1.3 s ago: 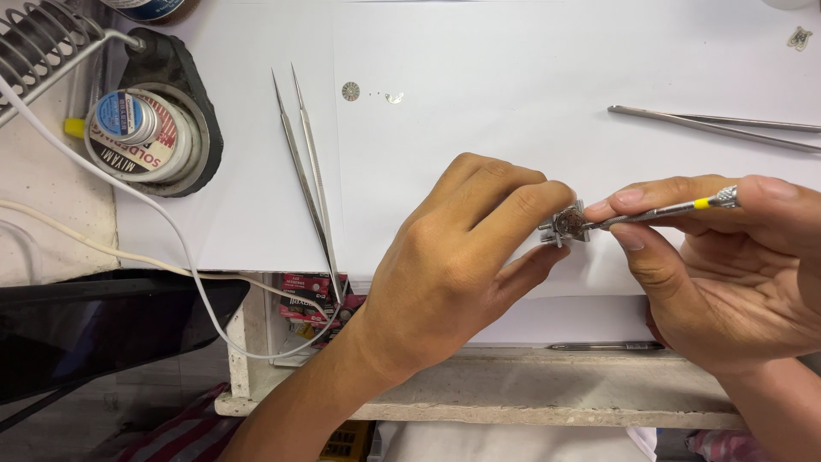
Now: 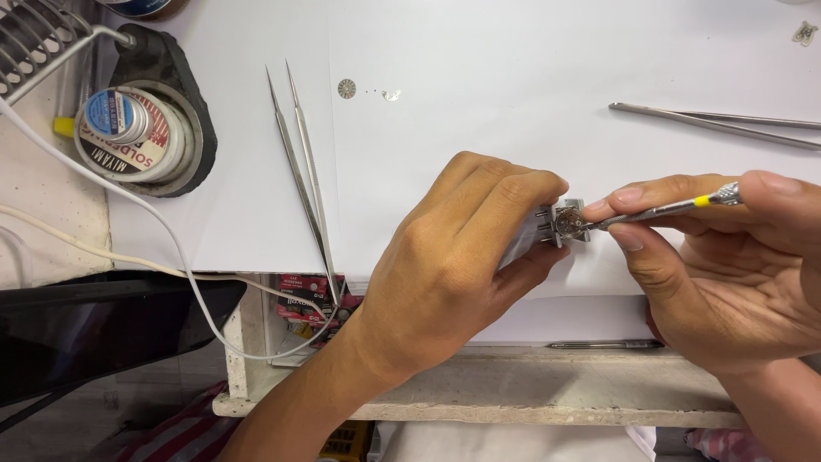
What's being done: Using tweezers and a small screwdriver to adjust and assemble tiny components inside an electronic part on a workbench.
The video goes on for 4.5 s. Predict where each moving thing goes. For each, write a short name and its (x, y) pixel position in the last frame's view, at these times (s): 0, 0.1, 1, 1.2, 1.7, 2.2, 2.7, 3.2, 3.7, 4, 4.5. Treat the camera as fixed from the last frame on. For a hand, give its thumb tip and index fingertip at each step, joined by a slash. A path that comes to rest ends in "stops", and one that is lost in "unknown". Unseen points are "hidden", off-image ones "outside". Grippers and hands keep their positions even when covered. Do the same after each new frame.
small metal screwdriver with yellow band: (663, 210) (663, 210) (662, 210) (666, 209) (664, 210) (668, 209) (674, 198) stops
right hand: (618, 228)/(745, 186) (619, 229)/(748, 186) (620, 229)/(750, 186) (620, 225)/(754, 182) (620, 229)/(753, 181) (623, 228)/(757, 179) (629, 224)/(761, 160) stops

